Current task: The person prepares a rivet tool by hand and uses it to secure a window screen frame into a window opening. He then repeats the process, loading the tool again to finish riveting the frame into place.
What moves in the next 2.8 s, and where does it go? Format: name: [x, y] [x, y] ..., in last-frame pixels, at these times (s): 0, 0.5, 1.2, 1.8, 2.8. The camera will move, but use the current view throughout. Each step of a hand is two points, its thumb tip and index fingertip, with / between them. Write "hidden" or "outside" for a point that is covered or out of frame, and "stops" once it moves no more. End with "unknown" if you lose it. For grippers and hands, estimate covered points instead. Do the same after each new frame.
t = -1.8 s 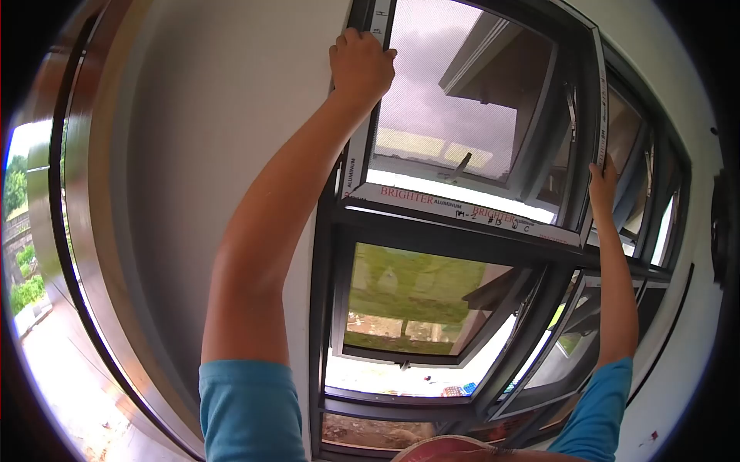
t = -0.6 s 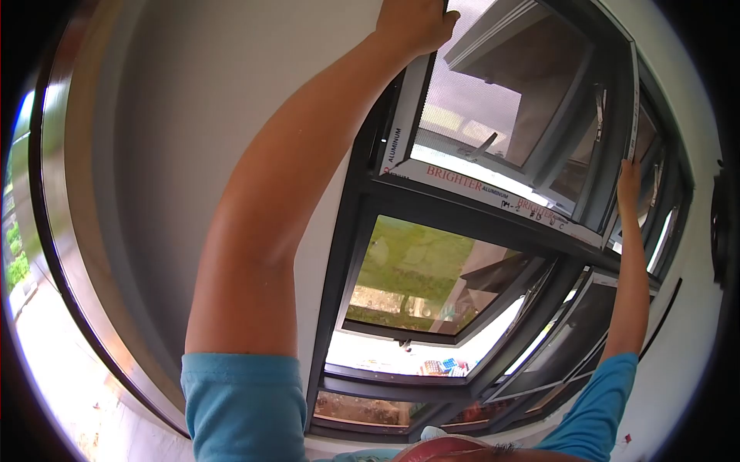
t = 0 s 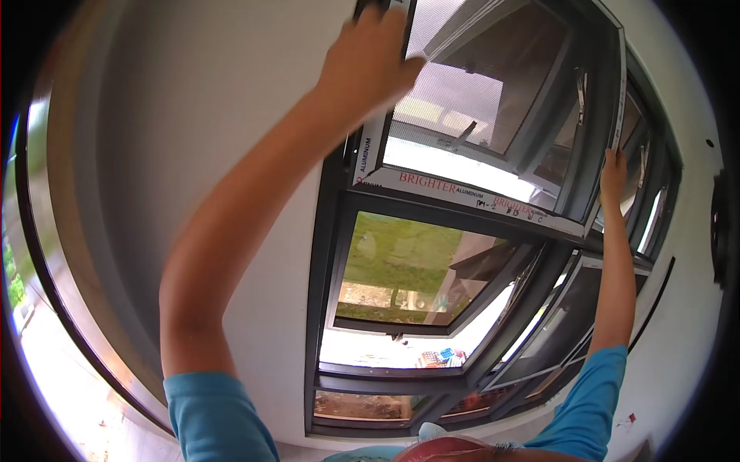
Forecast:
aluminum-framed mesh window screen: [515, 106] [523, 98] [514, 93] stops
left hand: [416, 55]/[397, 23] [372, 92]/[365, 70] [407, 38]/[385, 27] [397, 42]/[383, 20] [401, 42]/[371, 2]

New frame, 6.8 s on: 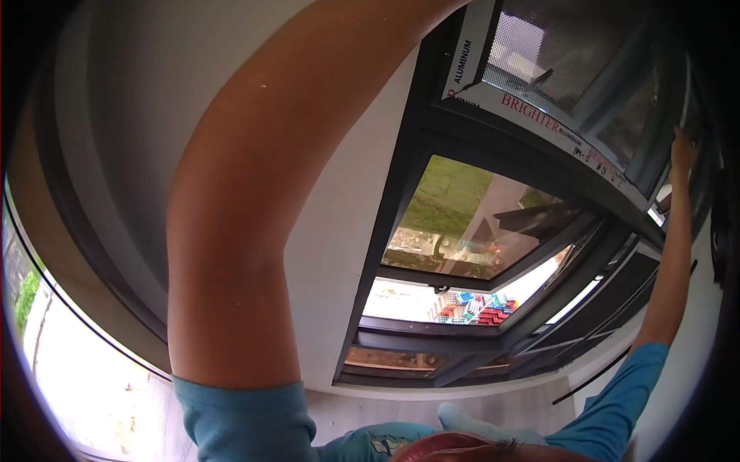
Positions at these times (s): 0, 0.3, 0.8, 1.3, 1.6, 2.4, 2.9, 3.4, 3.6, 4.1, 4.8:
aluminum-framed mesh window screen: hidden hidden [548, 82] [684, 212] [687, 223] [679, 219] [673, 264] [657, 378] [654, 424] hidden hidden

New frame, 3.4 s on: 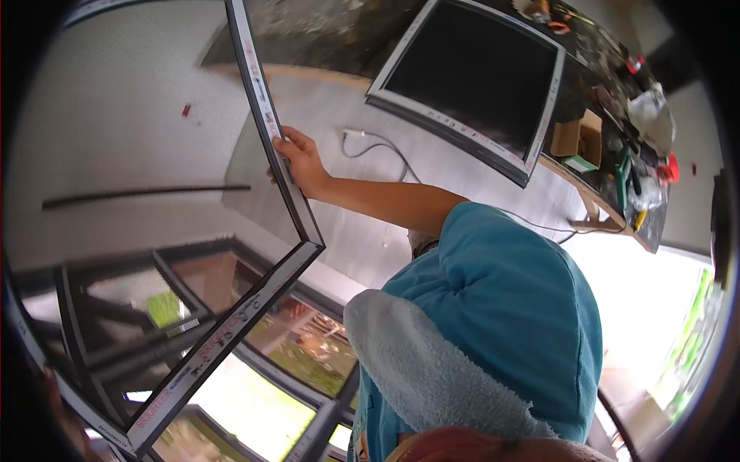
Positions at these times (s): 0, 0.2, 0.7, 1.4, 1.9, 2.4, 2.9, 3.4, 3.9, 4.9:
aluminum-framed mesh window screen: [133, 214] [167, 101] [213, 8] [270, 34] stops
aluminum-framed mesh window screen: [474, 79] [474, 79] [474, 79] [475, 80] [481, 80] [450, 47] [138, 193] hidden hidden hidden
left hand: [44, 362]/[46, 356] [68, 162]/[71, 158] [188, 9]/[185, 2] [336, 45]/[334, 37] [397, 70]/[384, 69] [340, 58]/[324, 55] [125, 408]/[116, 425] unknown
right hand: [276, 140]/[267, 137] [296, 100]/[294, 94] [434, 95]/[433, 87] [512, 147]/[528, 151] [529, 139]/[548, 146] [536, 129]/[544, 131] [264, 115]/[262, 104] [118, 420]/[96, 400] unknown

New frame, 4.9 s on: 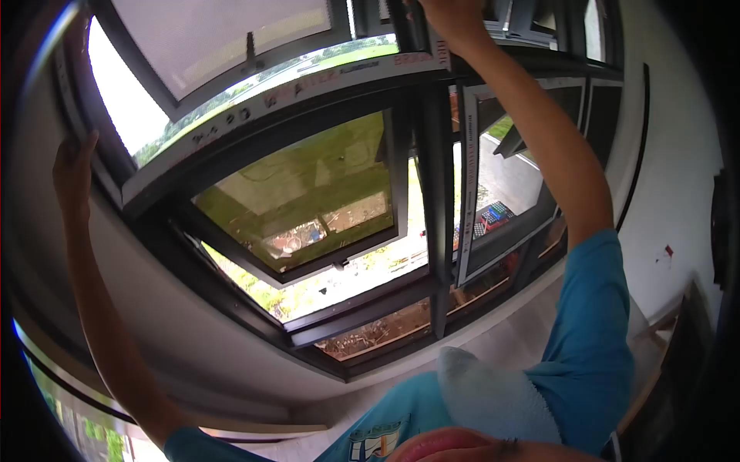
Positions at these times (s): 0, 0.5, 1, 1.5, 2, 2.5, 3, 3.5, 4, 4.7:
aluminum-framed mesh window screen: [237, 29] [315, 246] [307, 265] [306, 244] [304, 239] [296, 248] [337, 213] [329, 229] [322, 239] [325, 246]
left hand: [92, 132]/[78, 140] [184, 299]/[163, 292] [229, 303]/[207, 300] [230, 298]/[206, 296] [227, 299]/[205, 297] [227, 295]/[203, 293] [224, 295]/[204, 292] [221, 299]/[203, 298] [234, 291]/[215, 295] [233, 293]/[213, 295]
right hand: outside [507, 228]/[518, 201] [451, 236]/[466, 218] [439, 213]/[451, 196] [438, 214]/[450, 200] [436, 214]/[450, 200] [432, 232]/[459, 192] [427, 246]/[449, 200] [431, 255]/[451, 206] [433, 256]/[443, 211]

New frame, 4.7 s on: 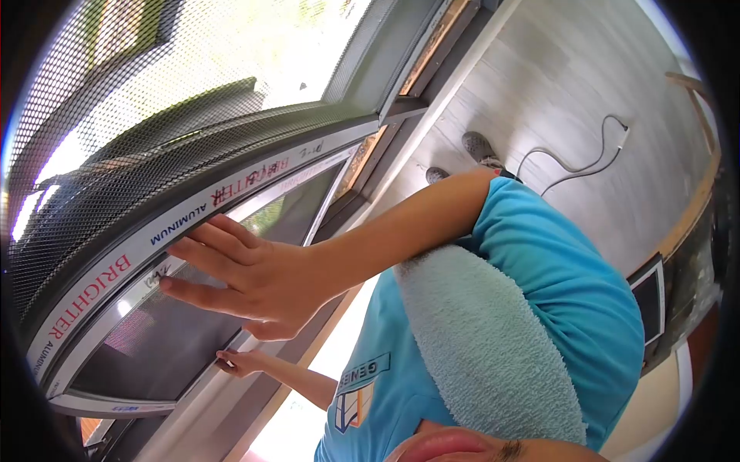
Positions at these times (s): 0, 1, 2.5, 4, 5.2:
aluminum-framed mesh window screen: [197, 312] [207, 290] [219, 294] [203, 311] [182, 305]
left hand: [217, 353]/[216, 358] [217, 353]/[216, 357] [252, 330]/[244, 340] [254, 335]/[246, 346] [244, 337]/[243, 340]
right hand: [252, 312]/[178, 284] [339, 233]/[309, 173] [260, 207]/[264, 171] [267, 197]/[272, 171] [280, 219]/[276, 189]

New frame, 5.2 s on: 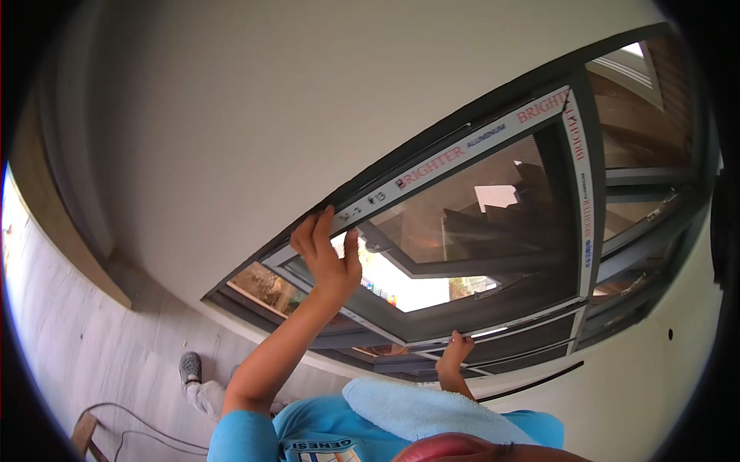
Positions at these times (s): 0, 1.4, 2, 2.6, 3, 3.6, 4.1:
aluminum-framed mesh window screen: [462, 237] [465, 233] [469, 246] [462, 252] [374, 311] [214, 358] [211, 359]
left hand: [353, 232]/[328, 209] [360, 234]/[342, 213] [360, 233]/[339, 216] [361, 226]/[343, 228] [257, 296]/[246, 288] [98, 355]/[100, 350] [100, 350]/[103, 352]
right hand: [454, 333]/[463, 333] [453, 335]/[476, 328] [458, 340]/[479, 336] [458, 345]/[473, 335] [422, 353]/[432, 339] [313, 368]/[310, 351] [314, 363]/[314, 352]

